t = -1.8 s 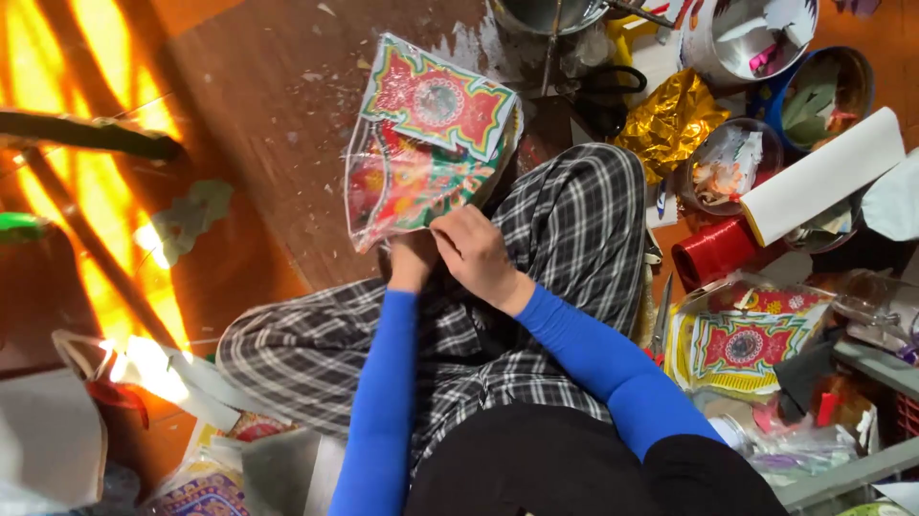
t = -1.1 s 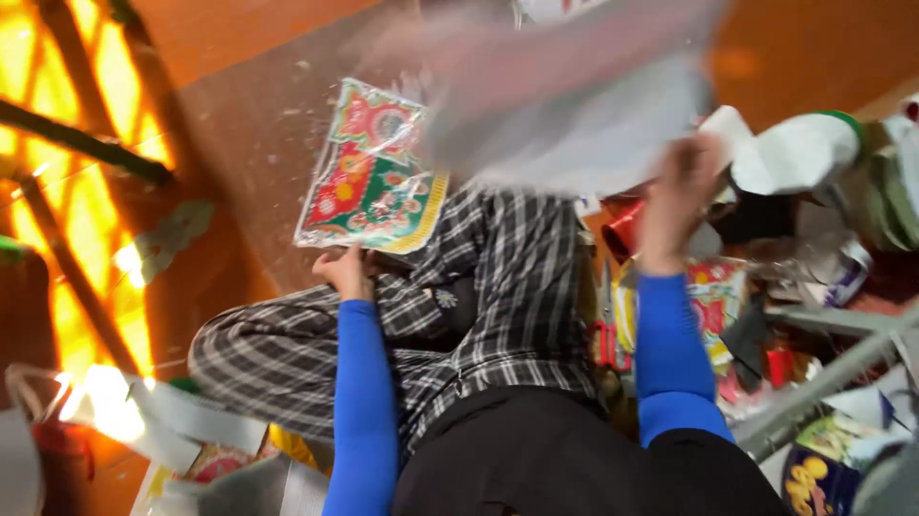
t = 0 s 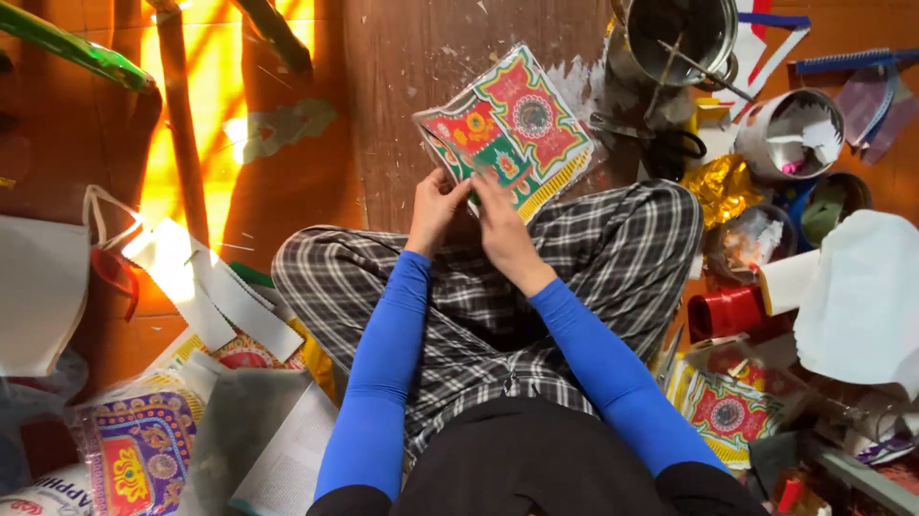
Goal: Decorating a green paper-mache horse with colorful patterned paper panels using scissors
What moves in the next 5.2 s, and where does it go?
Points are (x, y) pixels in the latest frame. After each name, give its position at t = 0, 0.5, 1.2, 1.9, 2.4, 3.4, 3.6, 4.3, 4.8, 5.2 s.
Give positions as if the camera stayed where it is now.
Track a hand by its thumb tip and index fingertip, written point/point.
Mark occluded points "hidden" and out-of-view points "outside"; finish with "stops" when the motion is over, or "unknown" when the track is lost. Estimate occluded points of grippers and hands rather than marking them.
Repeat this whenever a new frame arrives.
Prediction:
clear plastic bag of patterned papers: (505, 136) (508, 125) (509, 118) (505, 118) (511, 117) (506, 119) (509, 121) (512, 119) (510, 128) (509, 128)
left hand: (474, 179)/(467, 174) (469, 175)/(471, 186) (455, 163)/(464, 170) (458, 166)/(461, 162) (463, 169)/(459, 158) (462, 170)/(457, 162) (462, 169)/(458, 163) (467, 169)/(462, 168) (472, 201)/(469, 193) (443, 178)/(450, 169)
right hand: (484, 207)/(471, 177) (490, 200)/(481, 181) (498, 210)/(496, 207) (492, 203)/(494, 193) (494, 207)/(502, 206) (493, 211)/(490, 204) (495, 206)/(501, 208) (493, 210)/(495, 206) (496, 212)/(501, 205) (466, 211)/(458, 202)

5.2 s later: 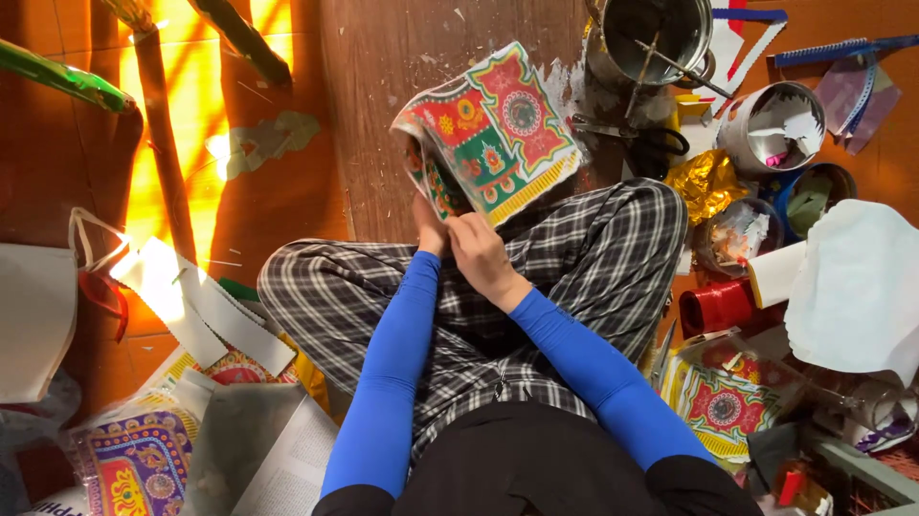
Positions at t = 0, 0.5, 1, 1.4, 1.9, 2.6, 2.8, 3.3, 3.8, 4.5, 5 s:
clear plastic bag of patterned papers: (491, 138) (498, 147) (462, 165) (452, 200) (463, 186) (490, 199) (498, 197) (409, 231) (441, 224) (453, 102) (452, 103)
green patterned paper panel: (438, 189) (438, 184) (404, 208) (400, 263) (417, 261) (449, 284) (451, 314) (576, 183) (524, 164) (475, 192) (459, 208)
left hand: (429, 188)/(435, 178) (449, 197)/(439, 190) (377, 215)/(402, 209) (390, 213)/(414, 209) (386, 254)/(408, 248) (405, 291)/(421, 283) (417, 298)/(430, 287) (462, 255)/(468, 242) (430, 286)/(425, 264) (433, 166)/(405, 160) (421, 187)/(423, 165)
right hand: (451, 224)/(442, 215) (453, 228)/(453, 234) (425, 260)/(426, 261) (440, 307)/(439, 311) (459, 298)/(452, 302) (467, 343)/(461, 344) (468, 392)/(472, 392) (734, 298)/(763, 245) (473, 230)/(460, 227) (504, 120)/(517, 92) (497, 146)/(489, 100)

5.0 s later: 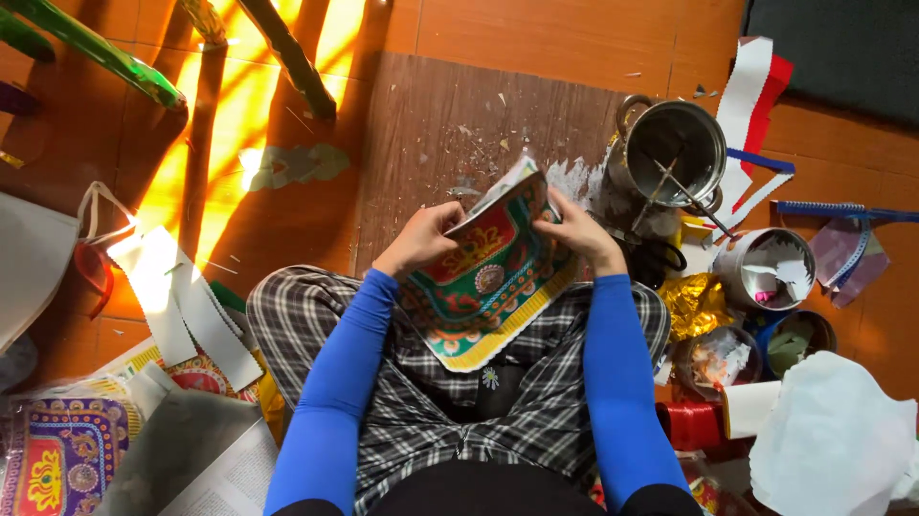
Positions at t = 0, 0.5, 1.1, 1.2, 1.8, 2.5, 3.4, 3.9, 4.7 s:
clear plastic bag of patterned papers: (503, 186) (480, 141) (453, 132) (447, 130) (462, 146) (479, 99) (481, 139) (493, 138) (493, 138)
green patterned paper panel: (485, 275) (481, 205) (465, 185) (461, 184) (473, 185) (482, 149) (482, 200) stops
green paper-mache horse: (280, 46) (280, 46) (280, 46) (280, 46) (280, 46) (280, 46) (280, 46) (280, 46) outside
left hand: (457, 249)/(463, 230) (406, 196)/(377, 166) (409, 205)/(377, 203) (411, 206)/(377, 202) (426, 223)/(422, 198) (393, 196)/(395, 175) (438, 221)/(433, 218) (349, 73)/(303, 60) outside
right hand: (532, 229)/(533, 189) (553, 198)/(577, 169) (551, 170)/(558, 160) (549, 176)/(568, 169) (534, 168)/(555, 181) (542, 172)/(541, 153) (471, 173)/(481, 153) (460, 198)/(463, 166) (548, 176)/(538, 158)

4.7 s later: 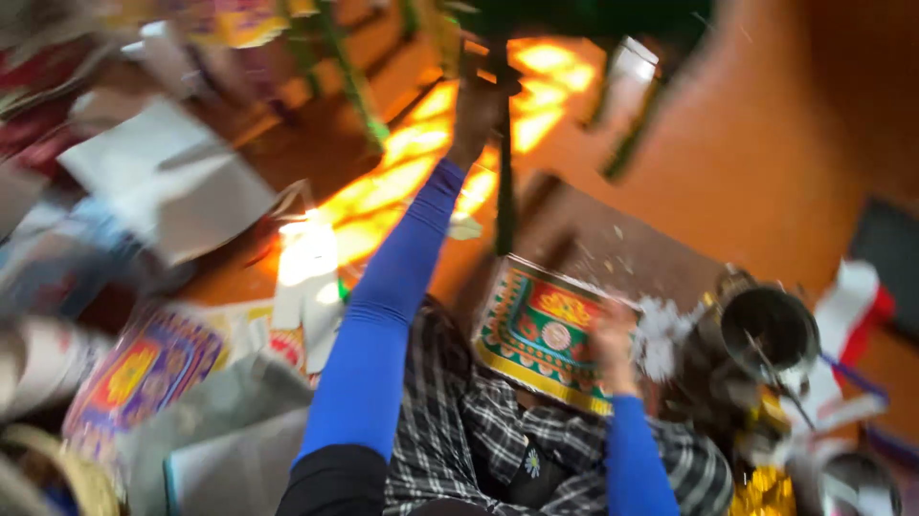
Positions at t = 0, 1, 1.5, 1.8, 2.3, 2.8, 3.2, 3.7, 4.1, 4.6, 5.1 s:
green paper-mache horse: (582, 22) (694, 147) (687, 134) (695, 163) (696, 200) (685, 171) (685, 184) (684, 187) (705, 181) (704, 173) (697, 165)
thin wooden glue brush: (744, 341) (744, 341) (744, 341) (744, 341) (744, 341) (744, 341) (744, 341) (744, 341) (769, 335) (723, 346) (778, 369)
left hand: (515, 83)/(499, 63) (556, 236)/(551, 184) (530, 265)/(518, 236) (503, 230)/(517, 229) (536, 270)/(522, 244) (536, 263)/(517, 245) (541, 267)/(521, 251) (539, 267)/(519, 247) (531, 284)/(519, 233) (518, 288)/(510, 250) (520, 289)/(520, 250)
right hand: (613, 318)/(609, 299) (632, 287)/(662, 269) (633, 292)/(657, 283) (639, 289)/(651, 279) (654, 300)/(670, 296) (663, 307)/(691, 296) (660, 308)/(685, 304) (702, 331)/(711, 332) (763, 371)/(767, 358) (717, 376)/(714, 370) (792, 407)/(815, 395)

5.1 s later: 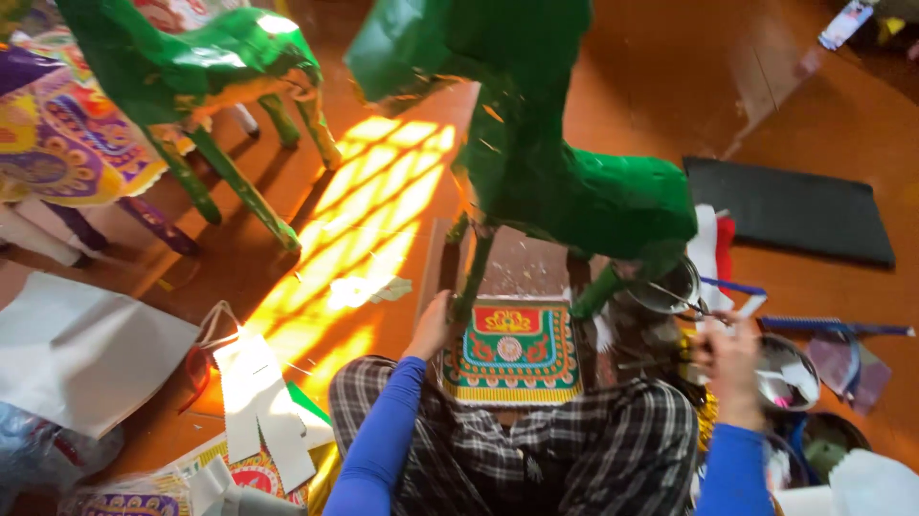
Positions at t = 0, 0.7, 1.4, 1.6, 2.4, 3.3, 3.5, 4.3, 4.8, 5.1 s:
green paper-mache horse: (553, 172) (536, 164) (551, 187) (549, 175) (552, 170) (561, 169) (556, 164) (563, 154) (575, 159) (559, 231)
thin wooden glue brush: (682, 301) (530, 121) (504, 252) (572, 245) (581, 250) (510, 245) (557, 244) (670, 270) (678, 263) (632, 289)
left hand: (467, 325)/(453, 291) (471, 318)/(456, 298) (468, 325)/(456, 304) (468, 323)/(455, 303) (464, 325)/(447, 302) (472, 321)/(456, 301) (469, 318)/(453, 300) (468, 315)/(444, 291) (463, 324)/(439, 300) (463, 351)/(447, 349)
right hand: (704, 325)/(713, 308) (577, 208)/(567, 179) (528, 287)/(528, 284) (554, 302)/(542, 304) (558, 295)/(563, 298) (530, 296)/(512, 289) (548, 299)/(535, 293) (667, 295)/(662, 293) (681, 286)/(682, 289) (627, 316)/(627, 308)

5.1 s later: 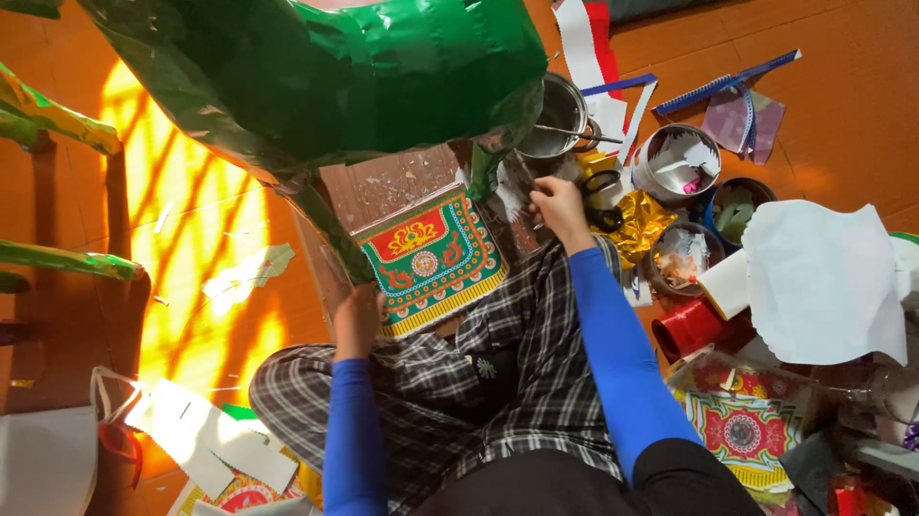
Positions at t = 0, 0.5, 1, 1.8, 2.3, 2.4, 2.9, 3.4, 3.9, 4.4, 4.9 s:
green patterned paper panel: (427, 265) (427, 265) (427, 265) (415, 270) (407, 288) (415, 285) stops
thin wooden glue brush: (526, 169) (564, 163) (429, 243) (444, 291) (417, 269) (424, 264) (541, 221) (564, 187) (542, 197) stops
pale green paper cutout: (248, 277) (248, 277) (248, 277) (248, 277) (248, 277) (248, 277) (248, 277) (189, 302) (424, 335) (429, 325) (424, 283)
left hand: (388, 293)/(373, 297) (420, 315)/(405, 293) (423, 328)/(410, 308) (423, 328)/(410, 308) (410, 322)/(400, 314) (378, 305)/(370, 305) (289, 284)/(291, 284) (191, 302)/(176, 304) (400, 321)/(399, 316) (410, 295)/(406, 295) (401, 280)/(401, 271)
right hand: (535, 193)/(533, 184) (561, 201)/(559, 196) (482, 248)/(475, 241) (500, 274)/(497, 274) (475, 250)/(476, 247) (485, 253)/(487, 247) (562, 192)/(545, 193) (570, 202)/(565, 187) (421, 327)/(410, 295) (417, 339)/(440, 334) (430, 294)/(433, 299)

